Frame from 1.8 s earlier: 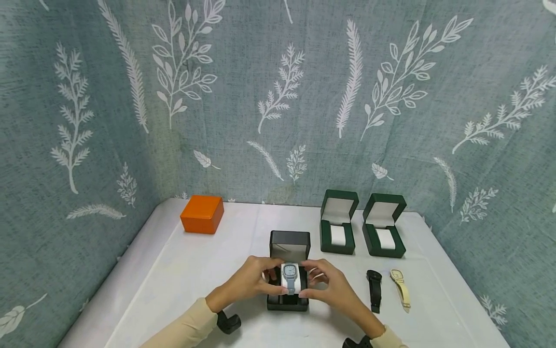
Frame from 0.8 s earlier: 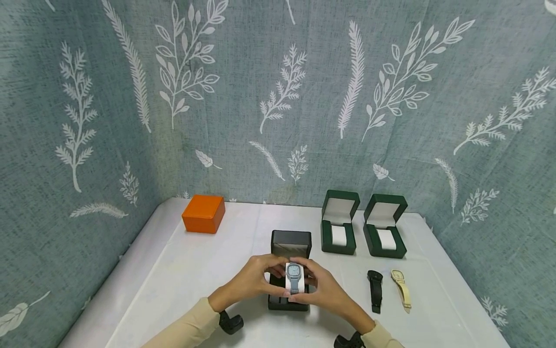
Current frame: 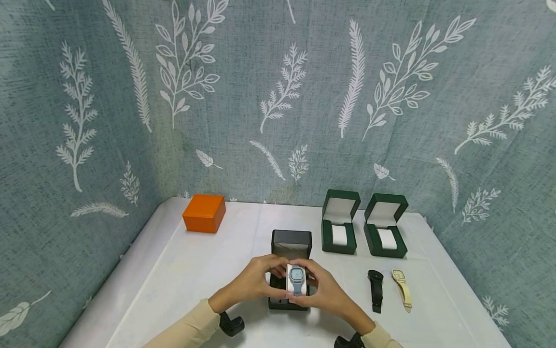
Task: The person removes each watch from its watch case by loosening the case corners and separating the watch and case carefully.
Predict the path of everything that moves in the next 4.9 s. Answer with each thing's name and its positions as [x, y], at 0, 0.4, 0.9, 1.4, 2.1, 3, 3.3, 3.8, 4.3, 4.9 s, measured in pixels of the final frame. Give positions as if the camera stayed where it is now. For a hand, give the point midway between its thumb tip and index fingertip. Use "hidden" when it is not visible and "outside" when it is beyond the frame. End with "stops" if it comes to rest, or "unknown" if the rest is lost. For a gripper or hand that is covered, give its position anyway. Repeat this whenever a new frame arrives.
gray-blue wristwatch: [297, 277] [300, 276] [300, 277] [299, 276] [300, 278] [324, 275] [330, 276] [339, 277] [343, 274] [344, 275]
right hand: [284, 278] [286, 276] [287, 277] [285, 276] [286, 278] [311, 274] [317, 276] [326, 276] [331, 276] [333, 274]

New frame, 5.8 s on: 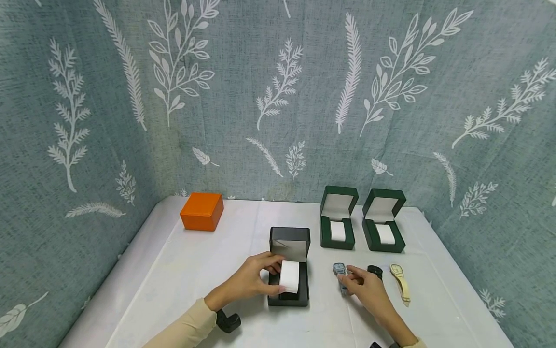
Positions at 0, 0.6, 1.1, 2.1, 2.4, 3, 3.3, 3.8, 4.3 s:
gray-blue wristwatch: [341, 274] [342, 275] [343, 274] [341, 274] [341, 275] [342, 273] [342, 273] [341, 266] [339, 252]

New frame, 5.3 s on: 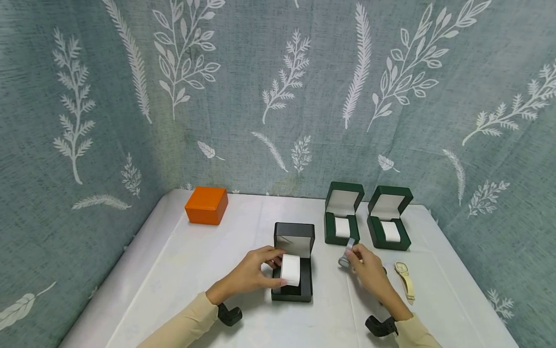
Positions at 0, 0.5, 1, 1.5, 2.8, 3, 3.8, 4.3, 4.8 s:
gray-blue wristwatch: [347, 255] [351, 274] [349, 276] [341, 271] stops
left hand: [280, 267] [283, 267] [282, 267] [282, 267] [280, 267] [280, 268] [283, 271] [282, 268] [267, 268]
right hand: [339, 253] [343, 261] [340, 266] [344, 261] [299, 272] [299, 273] [300, 273] [300, 271] [301, 280]

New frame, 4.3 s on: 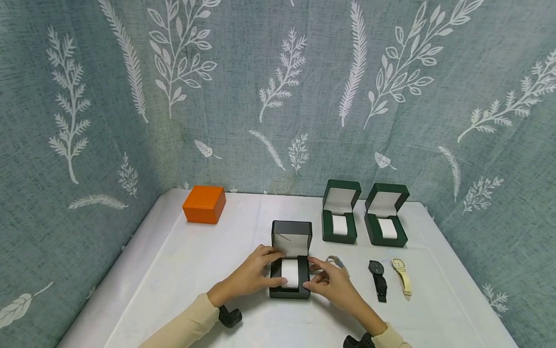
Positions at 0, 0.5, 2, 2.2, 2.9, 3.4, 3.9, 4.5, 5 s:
white watch cushion: [290, 273] [290, 274] [292, 225] stops
black watch box: [291, 260] [291, 260] [292, 213] stops
left hand: [280, 266] [265, 266] [272, 222] [272, 221] [273, 220] [267, 237] [274, 265] [274, 280] [257, 258]
right hand: [298, 269] [299, 277] [297, 227] [296, 226] [297, 225] [300, 236] [303, 260] [301, 270] [284, 256]

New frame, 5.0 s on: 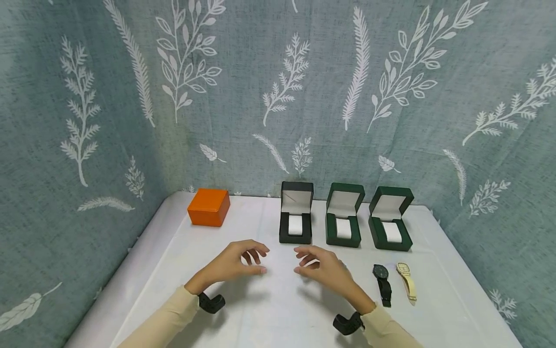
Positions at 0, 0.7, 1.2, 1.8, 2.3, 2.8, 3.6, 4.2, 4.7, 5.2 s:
orange watch box: [208, 208] [208, 208] [208, 208] [208, 208] [208, 210] [209, 218] [216, 225] [231, 235] [246, 245] [263, 256]
left hand: [261, 260] [207, 216] [183, 208] [186, 211] [188, 212] [192, 218] [199, 224] [213, 235] [228, 245] [245, 253]
right hand: [287, 258] [252, 233] [234, 227] [218, 221] [214, 224] [215, 227] [223, 234] [239, 245] [254, 259] [271, 272]

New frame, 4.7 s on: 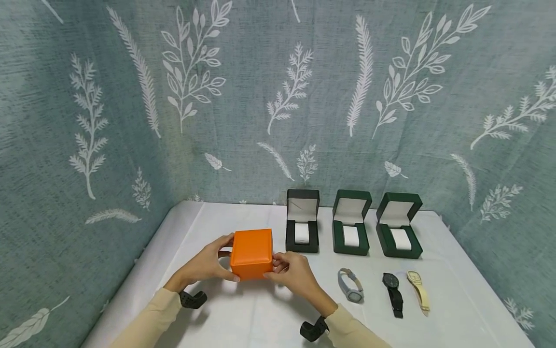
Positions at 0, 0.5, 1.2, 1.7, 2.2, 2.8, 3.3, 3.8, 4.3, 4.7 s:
orange watch box: [252, 254] [269, 265] [287, 277] [290, 281] [290, 283] [289, 284] stops
left hand: [234, 254] [251, 262] [270, 275] [271, 278] [270, 279] [269, 282] stops
right hand: [261, 268] [278, 281] [296, 295] [299, 300] [300, 299] [297, 278] [292, 281] [293, 275] [293, 266] [293, 264]

